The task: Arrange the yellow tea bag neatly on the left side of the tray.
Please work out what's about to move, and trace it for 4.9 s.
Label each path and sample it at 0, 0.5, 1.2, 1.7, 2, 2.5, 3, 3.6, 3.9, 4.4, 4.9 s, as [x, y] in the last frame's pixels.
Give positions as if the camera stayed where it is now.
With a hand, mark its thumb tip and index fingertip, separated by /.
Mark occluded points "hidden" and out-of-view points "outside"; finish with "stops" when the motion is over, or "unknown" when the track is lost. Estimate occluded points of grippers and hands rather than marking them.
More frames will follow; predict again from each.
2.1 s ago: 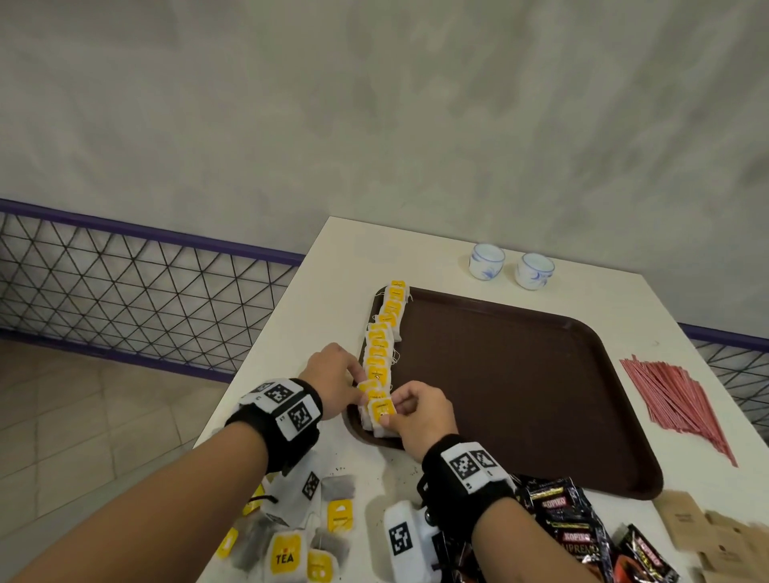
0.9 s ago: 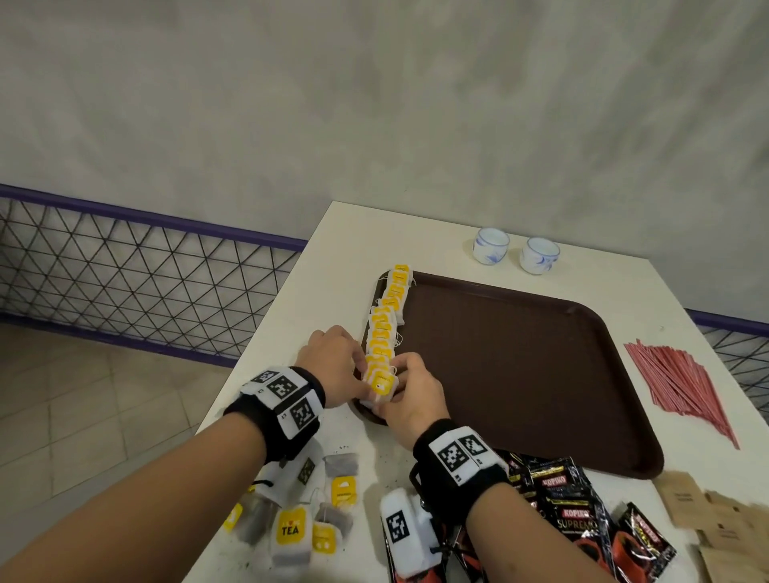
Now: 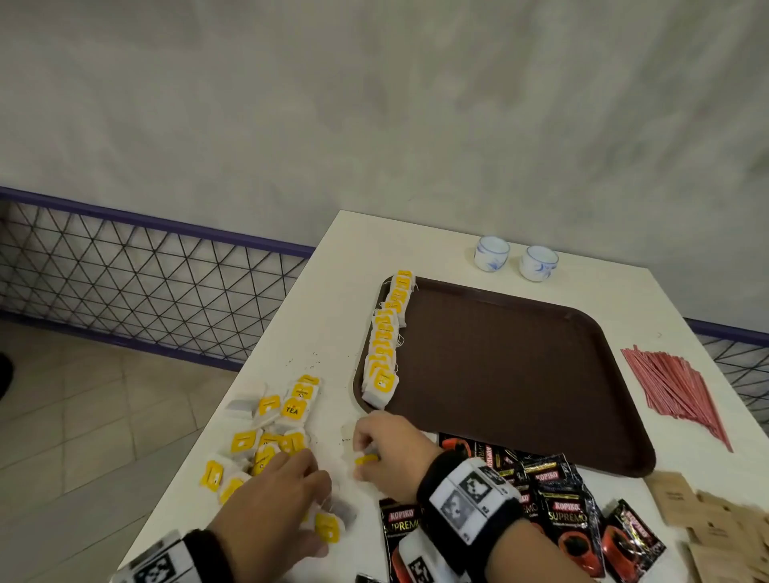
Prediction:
yellow-tagged tea bag: [364, 457] [443, 384] [454, 341] [452, 320] [438, 308] [419, 288] stops
yellow-tagged tea bag: [328, 523] [358, 483] [419, 292] [424, 281] stops
yellow-tagged tea bag: [308, 383] [308, 383] [308, 383] [308, 383] [308, 383] [308, 383] [310, 386] [319, 351] [361, 350] [399, 336] [391, 320]
yellow-tagged tea bag: [302, 394] [302, 394] hidden hidden hidden hidden [312, 381] [320, 360] [361, 360] [392, 356] [412, 352]
yellow-tagged tea bag: [293, 411] [293, 411] hidden hidden hidden hidden [310, 389] [321, 376] [364, 379] [396, 375] [414, 376]
left hand: [339, 547]/[336, 495] [367, 500]/[341, 488] [413, 294]/[421, 271] [422, 281]/[428, 264] [408, 267]/[405, 250] [363, 277]/[365, 261] [313, 397]/[325, 370] [341, 367]/[335, 349] [381, 362]/[366, 346] [398, 334]/[393, 331] [394, 313]/[386, 304]
right hand: [353, 462]/[356, 450] [441, 373]/[424, 377] [454, 328]/[459, 333] [450, 312]/[458, 315] [439, 306]/[443, 304] [416, 288]/[425, 284] [421, 288]/[424, 286] [360, 383]/[364, 365] [360, 378]/[375, 355] [394, 372]/[399, 352] [410, 372]/[409, 373]

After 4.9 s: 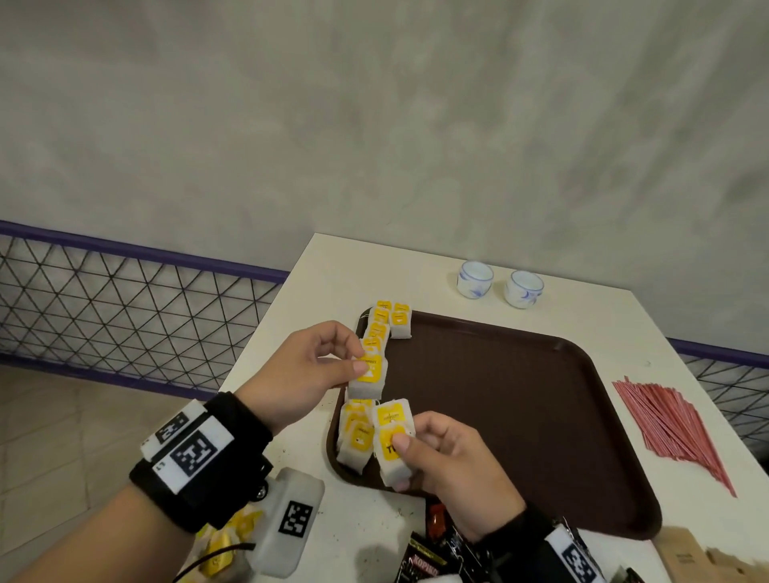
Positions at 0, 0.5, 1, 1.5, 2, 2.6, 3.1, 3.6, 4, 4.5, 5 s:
yellow-tagged tea bag: [368, 375] [401, 336] [397, 334] [399, 325] stops
yellow-tagged tea bag: [392, 417] [421, 408] [442, 407] [446, 361] [405, 350] [397, 342] stops
yellow-tagged tea bag: [394, 453] [424, 444] [444, 441] [440, 392] [447, 409] [448, 415] [414, 368] [398, 345] [398, 340] [396, 364] [396, 354]
left hand: [370, 369]/[361, 359] [395, 334]/[404, 319] [392, 329]/[402, 310] [449, 356]/[445, 365] [409, 345]/[405, 337] [395, 326]/[389, 308] [423, 360]/[420, 352] [399, 336]/[404, 329] [393, 328]/[400, 327] [404, 352]/[404, 345] [396, 328]/[397, 319]
right hand: [390, 440]/[389, 440] [420, 432]/[417, 429] [442, 429]/[440, 425] [438, 387]/[438, 374] [446, 407]/[454, 385] [447, 414]/[452, 393] [433, 391]/[441, 368] [466, 407]/[470, 387] [468, 413]/[469, 397] [465, 417]/[467, 401] [471, 421]/[471, 409]

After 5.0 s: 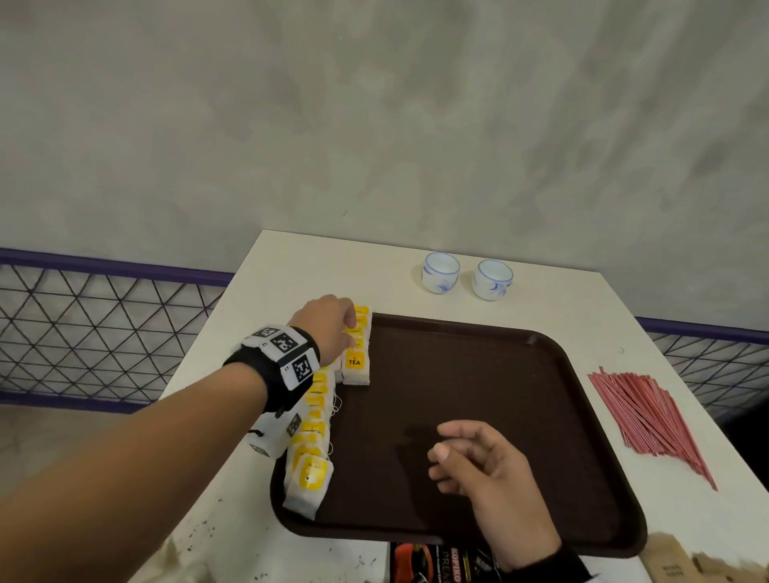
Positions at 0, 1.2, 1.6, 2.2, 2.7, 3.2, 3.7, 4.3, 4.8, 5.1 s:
yellow-tagged tea bag: hidden outside outside [366, 391] [355, 378] [354, 378] [352, 377] hidden hidden hidden
yellow-tagged tea bag: hidden outside outside [239, 550] [327, 417] [360, 400] [373, 390] [359, 388] hidden hidden
yellow-tagged tea bag: hidden hidden outside [205, 554] [302, 426] [346, 422] [343, 429] [343, 420] [352, 401] [349, 404]
left hand: [351, 337]/[352, 327] outside outside [243, 538]/[242, 528] [330, 409]/[325, 397] [349, 411]/[343, 389] [340, 421]/[341, 401] [352, 410]/[356, 383] [352, 382]/[365, 364] [335, 353]/[344, 354]
right hand: [437, 448]/[436, 433] outside outside [367, 395]/[372, 389] [365, 370]/[376, 370] [362, 409]/[367, 398] [371, 393]/[365, 398] [358, 392]/[370, 392] [373, 401]/[374, 397] [353, 415]/[363, 400]

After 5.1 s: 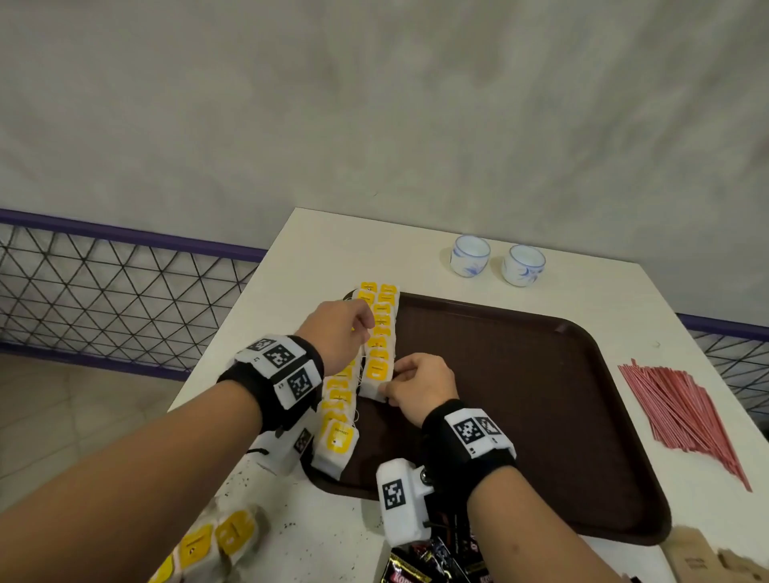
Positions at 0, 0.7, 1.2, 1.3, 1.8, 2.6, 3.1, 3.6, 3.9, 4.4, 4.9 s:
yellow-tagged tea bag: hidden [228, 540] [253, 542] [280, 531] [367, 510] [383, 515] [388, 504] [383, 464] [391, 399] [379, 392] [376, 385]
yellow-tagged tea bag: hidden [189, 567] [213, 577] [218, 575] [260, 527] [339, 479] [364, 503] [343, 466] [327, 457] [355, 442] [387, 418]
yellow-tagged tea bag: hidden hidden hidden [289, 558] [358, 534] [374, 531] [393, 537] [376, 541] stops
left hand: [364, 327]/[372, 328] outside/[189, 551] outside outside/[214, 575] [273, 531]/[260, 514] [351, 475]/[354, 462] [378, 490]/[380, 484] [356, 453]/[361, 449] [332, 440]/[338, 444] [365, 428]/[366, 419] [382, 422]/[374, 391]
right hand: [378, 388]/[389, 374] [219, 538]/[220, 464] [263, 547]/[261, 523] [284, 535]/[283, 523] [352, 517]/[360, 489] [385, 490]/[367, 471] [379, 479]/[378, 483] [381, 461]/[378, 456] [392, 396]/[397, 395] [378, 387]/[397, 381] [398, 418]/[398, 416]

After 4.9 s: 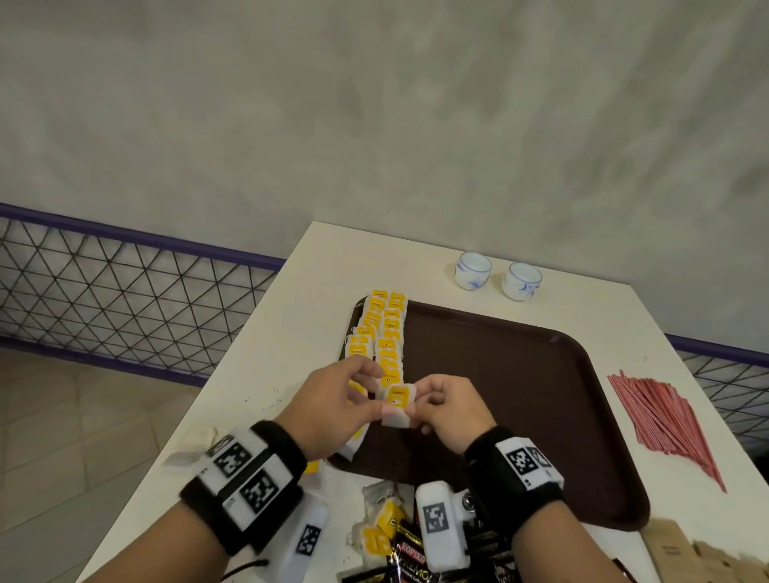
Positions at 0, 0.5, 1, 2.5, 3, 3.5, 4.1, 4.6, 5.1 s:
yellow-tagged tea bag: [398, 404] [388, 396] [380, 397] [380, 397] hidden hidden hidden hidden hidden
yellow-tagged tea bag: [386, 508] [386, 508] [386, 508] [416, 439] [382, 409] [381, 403] hidden hidden hidden
yellow-tagged tea bag: [373, 541] [373, 541] [373, 541] [370, 543] [358, 519] [371, 454] [386, 427] [380, 413] [378, 411]
left hand: [394, 404]/[387, 378] [392, 516]/[378, 468] [309, 477]/[294, 467] [396, 563]/[377, 496] [365, 528]/[367, 512] [375, 448]/[373, 438] [351, 385]/[341, 380] [261, 415]/[251, 417] [275, 514]/[271, 466]
right hand: [406, 407]/[406, 405] [394, 412]/[403, 393] [395, 424]/[407, 403] [412, 436]/[412, 423] [381, 409]/[381, 386] [389, 406]/[381, 394] [382, 436]/[390, 429] [375, 416]/[394, 396] [380, 438]/[373, 422]

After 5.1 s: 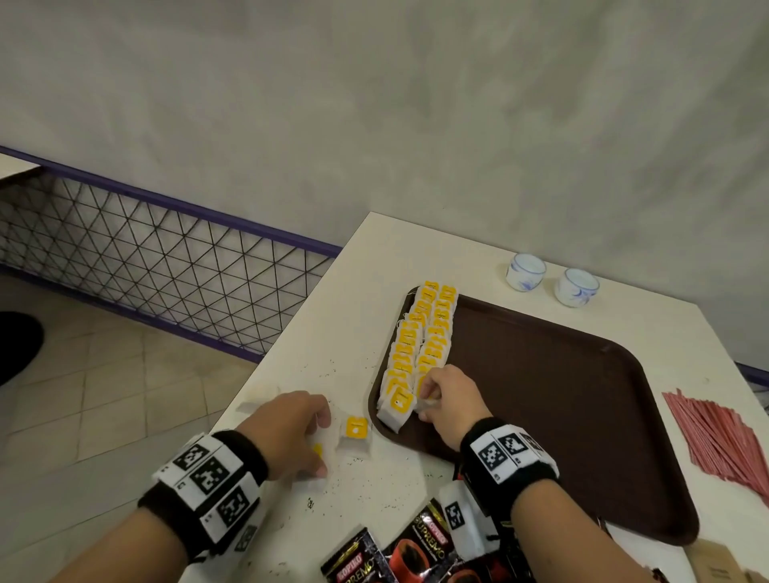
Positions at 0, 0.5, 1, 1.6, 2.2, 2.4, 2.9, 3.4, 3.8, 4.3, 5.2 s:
yellow-tagged tea bag: [315, 456] [310, 459] [298, 459] [441, 404] [434, 394] [429, 389] [429, 389] [429, 389] hidden hidden hidden
yellow-tagged tea bag: [354, 433] [350, 429] [340, 442] [496, 430] [451, 415] [435, 414] [429, 410] [428, 414] hidden hidden hidden
yellow-tagged tea bag: [255, 403] [255, 403] hidden hidden hidden hidden [259, 400] [338, 415] [452, 421] [439, 420] [433, 422]
left hand: [328, 467]/[327, 424] [307, 469]/[318, 459] [299, 468]/[311, 456] [446, 412]/[451, 397] [433, 396]/[441, 383] [431, 369]/[431, 352] [280, 421]/[269, 386] [345, 425]/[345, 411] [437, 442]/[436, 414] [461, 442]/[449, 408] [409, 426]/[408, 403]
right hand: [425, 416]/[422, 400] [353, 423]/[357, 403] [337, 444]/[345, 428] [485, 446]/[495, 418] [447, 427]/[449, 400] [432, 426]/[435, 395] [430, 433]/[437, 391] [447, 416]/[464, 385] [444, 425]/[444, 401] [440, 401]/[435, 400] [437, 417]/[433, 410]

